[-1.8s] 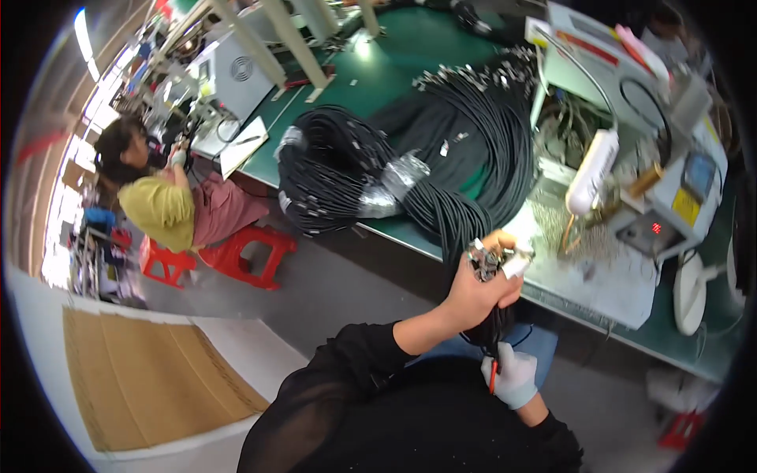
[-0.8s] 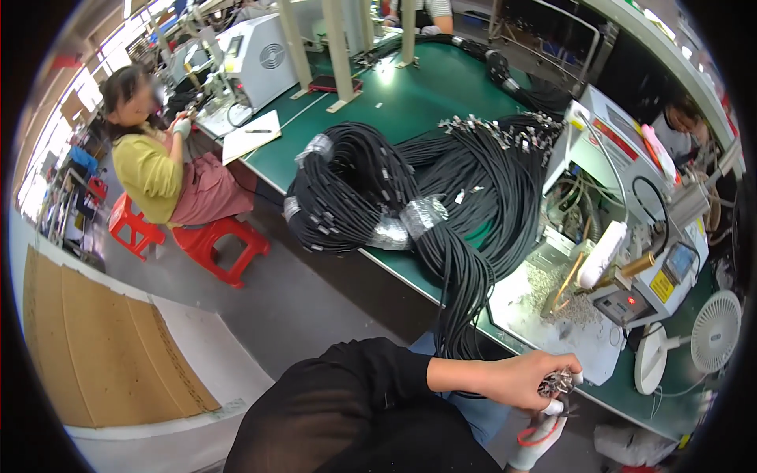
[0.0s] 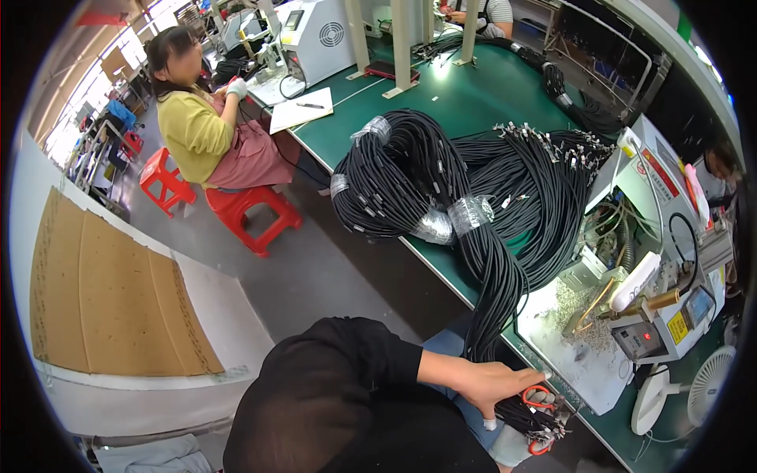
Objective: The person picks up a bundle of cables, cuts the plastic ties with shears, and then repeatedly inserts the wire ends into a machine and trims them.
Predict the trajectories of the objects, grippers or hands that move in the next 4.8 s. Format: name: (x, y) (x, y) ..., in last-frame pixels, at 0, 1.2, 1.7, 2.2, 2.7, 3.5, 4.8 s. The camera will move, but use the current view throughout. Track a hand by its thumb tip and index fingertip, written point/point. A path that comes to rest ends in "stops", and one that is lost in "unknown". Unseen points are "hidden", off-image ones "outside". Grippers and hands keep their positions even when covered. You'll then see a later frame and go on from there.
bundle of black cables with metal connectors: (528, 416) (518, 400) (519, 407) (533, 382) (520, 370) (534, 366) (541, 369)
orange-handled shears: (541, 416) (587, 410) (523, 426) (552, 406) (558, 406) (563, 408) (535, 427)
left hand: (496, 415)/(549, 372) (508, 420)/(527, 406) (514, 429)/(541, 413) (518, 402)/(538, 381) (522, 397)/(539, 379) (533, 394)/(544, 378) (546, 395)/(548, 380)
right hand: (553, 407)/(561, 385) (572, 409)/(588, 393) (533, 421)/(545, 407) (548, 401)/(537, 402) (558, 395)/(546, 401) (559, 401)/(549, 402) (534, 419)/(541, 416)

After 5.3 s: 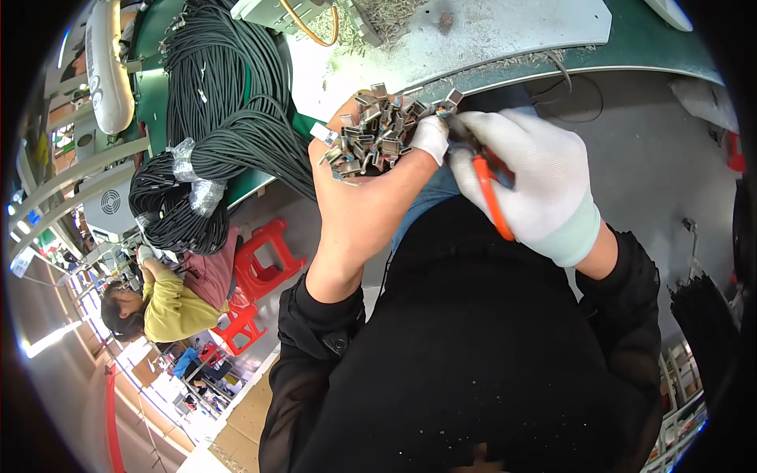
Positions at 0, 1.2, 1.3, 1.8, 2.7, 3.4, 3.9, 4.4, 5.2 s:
bundle of black cables with metal connectors: (371, 136) (288, 34) (289, 34) (293, 38) (289, 102) (373, 152) (350, 133) (388, 162) (344, 111)
orange-handled shears: (484, 173) (394, 5) (394, 6) (394, 8) (503, 58) (500, 113) (478, 160) (491, 185) (459, 160)
left hand: (439, 131)/(419, 120) (333, 28)/(338, 31) (335, 28)/(338, 30) (344, 30)/(334, 29) (323, 99)/(328, 96) (420, 149)/(411, 114) (417, 136)/(401, 118) (439, 143)/(425, 117) (392, 125)/(393, 106)
right hand: (464, 154)/(474, 144) (367, 19)/(384, 18) (369, 23)/(384, 17) (377, 31)/(381, 21) (463, 54)/(486, 49) (477, 112)/(475, 133) (470, 131)/(478, 111) (466, 180)/(489, 174) (429, 164)/(443, 165)

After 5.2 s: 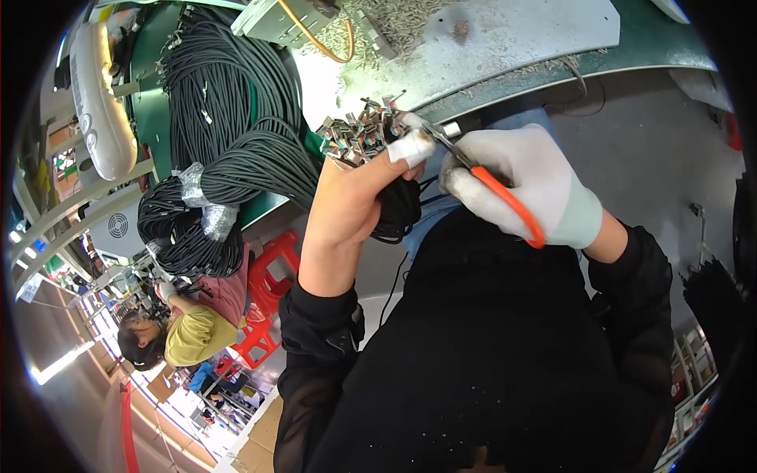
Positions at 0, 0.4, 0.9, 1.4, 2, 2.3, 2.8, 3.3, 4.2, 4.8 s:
bundle of black cables with metal connectors: (362, 134) (302, 65) (291, 53) (302, 57) (284, 85) (380, 155) (386, 162) (384, 189) (357, 186) (307, 121)
orange-handled shears: (485, 180) (437, 28) (402, 18) (402, 18) (478, 23) (459, 106) (540, 114) (525, 149) (498, 200) (490, 123)
left hand: (414, 147)/(412, 125) (335, 62)/(342, 55) (339, 43)/(336, 41) (348, 47)/(339, 41) (328, 70)/(338, 70) (440, 155)/(427, 127) (455, 162)/(443, 134) (454, 171)/(425, 136) (438, 164)/(401, 143) (343, 121)/(346, 108)
right hand: (455, 187)/(468, 185) (388, 30)/(416, 49) (359, 18)/(387, 36) (363, 23)/(392, 43) (444, 32)/(457, 33) (432, 94)/(449, 82) (500, 111)/(499, 130) (488, 149)/(495, 187) (471, 199)/(469, 184) (456, 127)/(465, 128)

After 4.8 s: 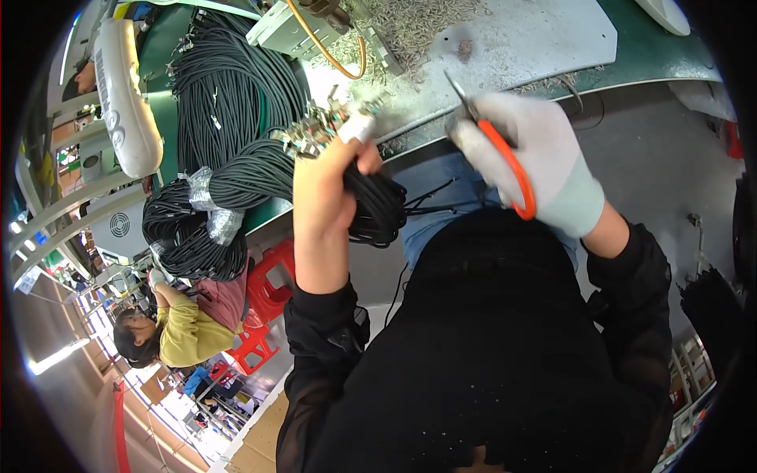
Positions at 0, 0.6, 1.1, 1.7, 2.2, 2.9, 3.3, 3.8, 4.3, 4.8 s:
bundle of black cables with metal connectors: (319, 130) (302, 66) (304, 64) (312, 65) (289, 87) (405, 179) (409, 171) (364, 164) (395, 154) (354, 133)
orange-handled shears: (493, 140) (419, 33) (418, 31) (416, 32) (477, 36) (540, 118) (539, 149) (510, 169) (527, 193) (517, 167)
left hand: (355, 132)/(357, 119) (352, 64)/(354, 65) (361, 58)/(358, 57) (360, 61)/(351, 51) (352, 83)/(348, 72) (468, 184)/(450, 143) (475, 179)/(464, 144) (449, 155)/(426, 135) (472, 141)/(445, 124) (414, 126)/(402, 117)
right hand: (461, 142)/(470, 144) (381, 34)/(413, 58) (379, 32)/(414, 55) (381, 34)/(413, 62) (434, 38)/(448, 56) (521, 125)/(519, 146) (519, 145)/(518, 143) (501, 142)/(502, 114) (496, 200)/(502, 181) (486, 173)/(485, 177)

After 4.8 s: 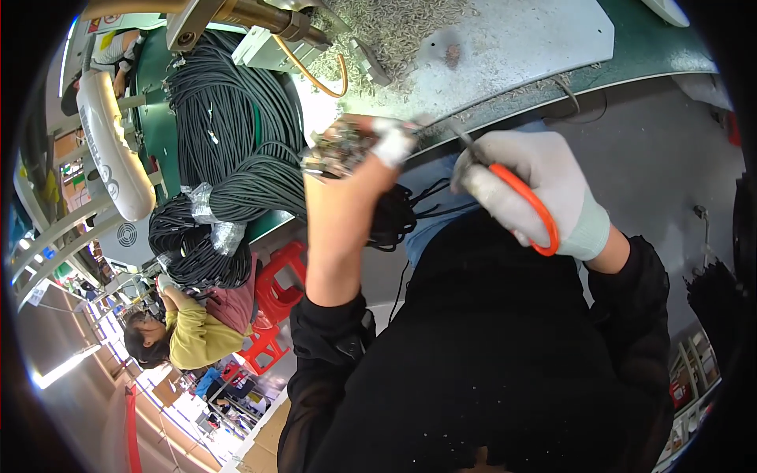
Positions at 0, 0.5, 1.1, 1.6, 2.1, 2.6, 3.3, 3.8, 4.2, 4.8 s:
bundle of black cables with metal connectors: (341, 149) (297, 76) (306, 93) (294, 80) (295, 149) (314, 149) (418, 164) (431, 222) (353, 200) (404, 231)
orange-handled shears: (504, 177) (405, 41) (405, 52) (402, 43) (531, 107) (397, 213) (554, 152) (542, 176) (494, 173) (500, 211)
left hand: (400, 139)/(388, 129) (343, 71)/(340, 64) (352, 79)/(344, 83) (345, 72)/(345, 79) (318, 133)/(338, 109) (344, 128)/(367, 115) (463, 199)/(468, 169) (462, 184)/(476, 161) (426, 182)/(411, 165) (446, 185)/(428, 173)
right hand: (471, 185)/(472, 187) (378, 61)/(384, 61) (394, 88)/(376, 70) (384, 81)/(363, 58) (498, 87)/(518, 66) (401, 191)/(373, 158) (534, 145)/(529, 137) (518, 160)/(518, 183) (473, 177)/(472, 152) (474, 224)/(481, 206)

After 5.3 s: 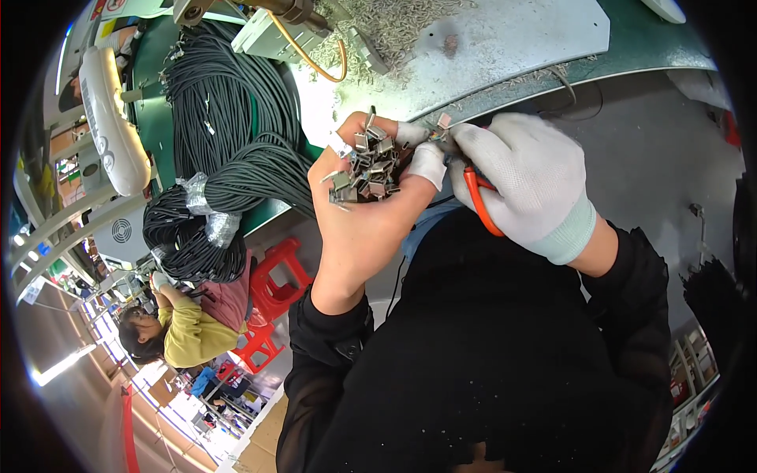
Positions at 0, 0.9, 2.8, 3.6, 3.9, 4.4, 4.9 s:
bundle of black cables with metal connectors: (367, 164) (359, 142) (292, 69) (289, 71) (309, 79) (278, 112) (367, 165)
orange-handled shears: (473, 184) (466, 179) (397, 32) (399, 36) (401, 33) (486, 58) (492, 124)
left hand: (433, 155)/(412, 138) (423, 147)/(407, 131) (341, 63)/(342, 63) (346, 63)/(339, 56) (350, 68)/(339, 63) (321, 103)/(323, 88) (422, 186)/(413, 139)
right hand: (473, 152)/(476, 139) (448, 168)/(453, 154) (355, 44)/(385, 60) (365, 46)/(386, 60) (361, 53)/(380, 56) (438, 58)/(458, 68) (456, 129)/(470, 146)

